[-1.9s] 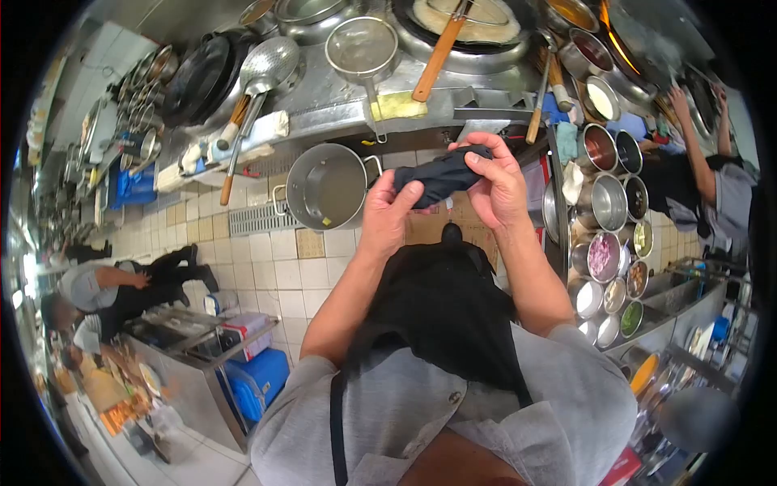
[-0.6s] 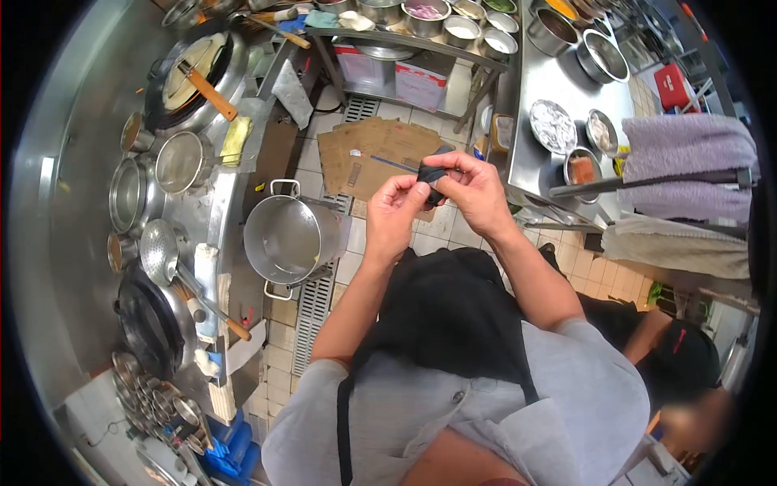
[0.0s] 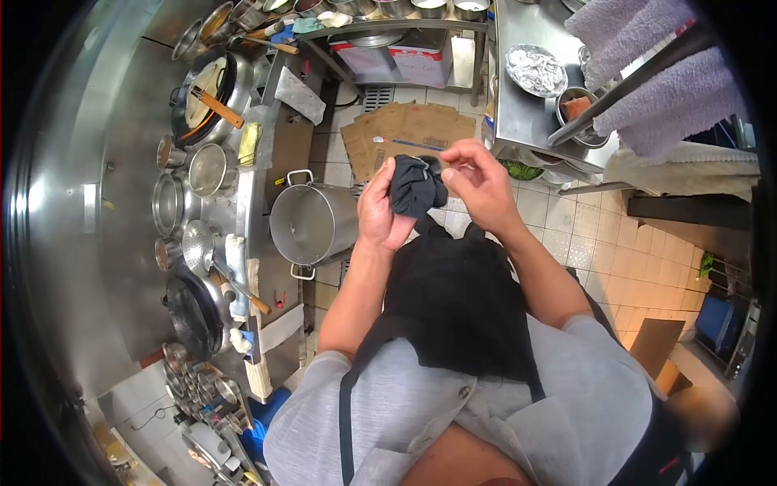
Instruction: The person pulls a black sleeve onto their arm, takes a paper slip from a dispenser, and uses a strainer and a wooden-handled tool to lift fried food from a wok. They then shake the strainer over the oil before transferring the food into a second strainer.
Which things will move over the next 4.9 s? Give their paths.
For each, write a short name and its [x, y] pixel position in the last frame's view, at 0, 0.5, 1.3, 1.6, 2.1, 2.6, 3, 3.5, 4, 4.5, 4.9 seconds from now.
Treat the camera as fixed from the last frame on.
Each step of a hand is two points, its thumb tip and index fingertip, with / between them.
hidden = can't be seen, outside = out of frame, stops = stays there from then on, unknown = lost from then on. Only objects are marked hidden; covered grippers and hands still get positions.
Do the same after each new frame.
left hand: [388, 161]/[407, 160] [415, 183]/[411, 155] [379, 142]/[390, 144] [332, 133]/[352, 127] [240, 155]/[255, 145] [385, 172]/[390, 164] [407, 190]/[419, 183] [458, 228]/[455, 208] [439, 158]/[432, 140] [480, 204]/[475, 187] [393, 113]/[380, 115]
right hand: [449, 167]/[446, 157] [446, 174]/[444, 156] [421, 165]/[421, 158] [462, 154]/[464, 138] [550, 129]/[556, 108] [445, 152]/[428, 142] [425, 205]/[410, 196] [396, 108]/[379, 75] [399, 97]/[406, 79] [419, 16]/[429, 15] [344, 16]/outside

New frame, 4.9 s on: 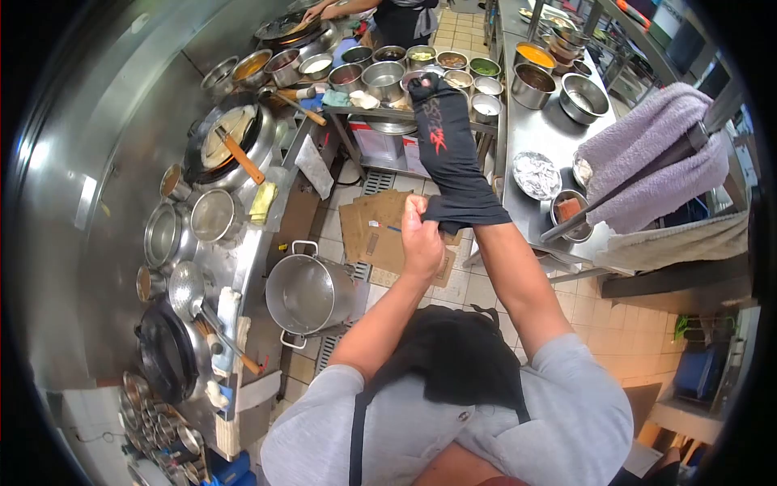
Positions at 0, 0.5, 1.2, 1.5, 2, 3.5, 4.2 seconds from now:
left hand: [441, 211]/[431, 211] [486, 275]/[490, 260] [498, 256]/[501, 242] [497, 215]/[490, 210] [497, 259]/[491, 262] [523, 257]/[508, 234] [535, 281]/[555, 264]
right hand: [425, 119]/[426, 100] [460, 106]/[469, 92] [485, 127]/[484, 130] [482, 123]/[488, 122] [474, 180]/[490, 168] [482, 116]/[485, 117] [499, 119]/[502, 112]

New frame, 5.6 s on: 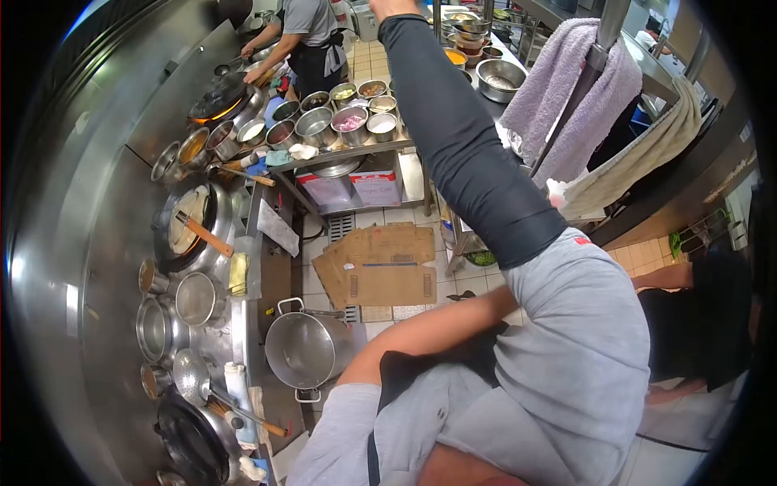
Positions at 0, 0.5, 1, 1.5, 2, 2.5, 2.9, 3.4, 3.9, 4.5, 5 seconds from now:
left hand: [545, 268]/[531, 228] [549, 175]/[559, 159] [530, 308]/[538, 276] [499, 334]/[505, 318] [430, 262]/[431, 266] [436, 259]/[435, 259] [449, 277]/[451, 284] [610, 291]/[605, 312] [618, 295]/[608, 307] [561, 276]/[563, 281] [370, 320]/[368, 323]
right hand: outside [383, 194]/[382, 187] [363, 84]/[364, 81] [393, 125]/[395, 123] [423, 273]/[426, 271] [435, 278]/[438, 274] [448, 271]/[451, 265] [635, 215]/[636, 205] [579, 213]/[580, 204] [430, 289]/[431, 287] [438, 311]/[435, 311]

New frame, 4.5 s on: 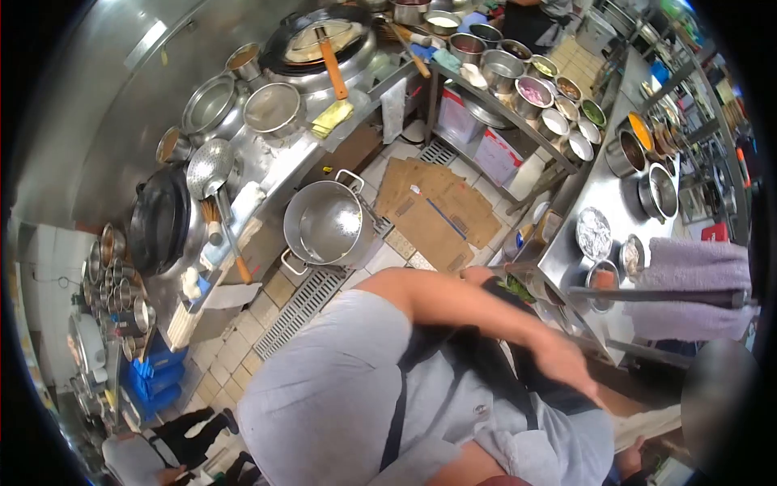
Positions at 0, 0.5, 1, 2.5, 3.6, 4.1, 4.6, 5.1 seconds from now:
wire skimmer with wooden handle: [325, 47] [325, 47] [325, 47] [325, 47] [294, 34] [296, 36] [284, 35] [277, 36]
mesh strainer with metal handle: [274, 109] [274, 109] [274, 109] [234, 64] [350, 15] [334, 8] [309, 10] outside
left hand: [586, 393]/[578, 393] [410, 258]/[404, 257] [324, 137]/[329, 150] [350, 91]/[324, 88] [347, 62]/[340, 65] [352, 39]/[348, 42] [341, 40]/[335, 44] [339, 48]/[330, 51]
right hand: [470, 278]/[471, 276] [458, 299]/[455, 296] [479, 235]/[480, 237] [294, 65]/[295, 70] [385, 29]/[380, 29] [377, 13]/[373, 11] [371, 17]/[362, 15] [392, 10]/[386, 9]

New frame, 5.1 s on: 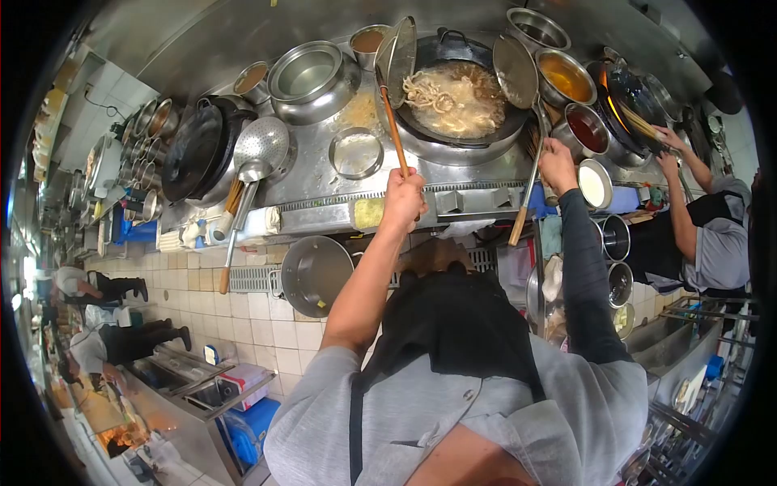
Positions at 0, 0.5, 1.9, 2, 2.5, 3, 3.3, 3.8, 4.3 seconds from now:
wire skimmer with wooden handle: [392, 73] [415, 74] [425, 69] [425, 64] [433, 70] [410, 71] [417, 67] [435, 58] [304, 67]
mesh strainer with metal handle: [517, 74] [482, 92] [505, 74] [509, 74] [511, 66] [490, 72] [499, 52] [526, 78] [383, 45]
left hand: [423, 180]/[414, 173] [459, 168]/[450, 164] [443, 170]/[436, 160] [439, 167]/[432, 157] [451, 185]/[445, 173] [425, 184]/[418, 172] [433, 189]/[425, 176] [438, 168]/[432, 156] [349, 210]/[340, 194]
right hand: [545, 154]/[542, 142] [504, 151]/[501, 144] [541, 160]/[537, 146] [546, 163]/[542, 149] [546, 160]/[541, 146] [510, 151]/[506, 138] [527, 133]/[524, 122] [546, 166]/[544, 155] [440, 136]/[434, 118]

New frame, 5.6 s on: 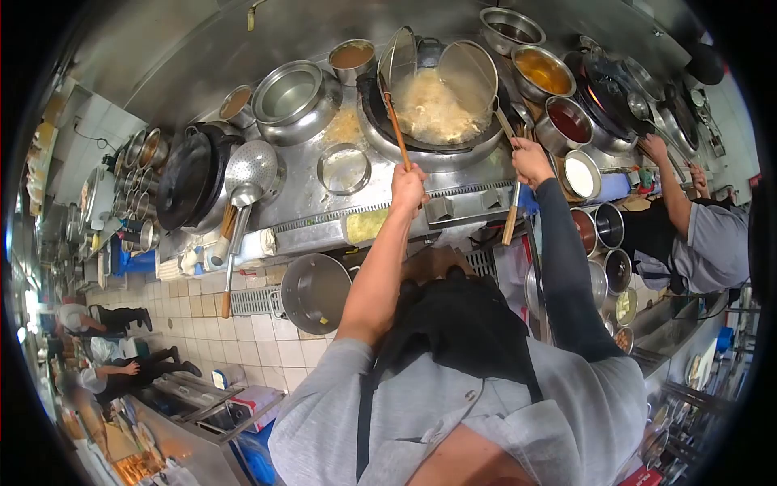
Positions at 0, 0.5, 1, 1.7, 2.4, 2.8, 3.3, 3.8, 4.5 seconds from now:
wire skimmer with wooden handle: [393, 73] [406, 60] [410, 64] [437, 79] [461, 77] [477, 86] [470, 84] [455, 68] [393, 66]
mesh strainer with metal handle: [470, 80] [480, 68] [494, 89] [484, 101] [499, 99] [502, 107] [504, 109] [502, 101] [469, 99]
left hand: [421, 173]/[415, 165] [419, 174]/[412, 164] [415, 172]/[408, 163] [425, 187]/[419, 176] [427, 183]/[425, 169] [430, 179]/[426, 172] [425, 183]/[421, 175] [423, 182]/[417, 172] [392, 191]/[387, 178]
right hand: [517, 154]/[510, 141] [557, 129]/[546, 110] [572, 149]/[562, 128] [562, 157]/[549, 132] [569, 161]/[560, 136] [568, 177]/[566, 149] [578, 179]/[572, 153] [576, 167]/[568, 142] [562, 179]/[550, 153]

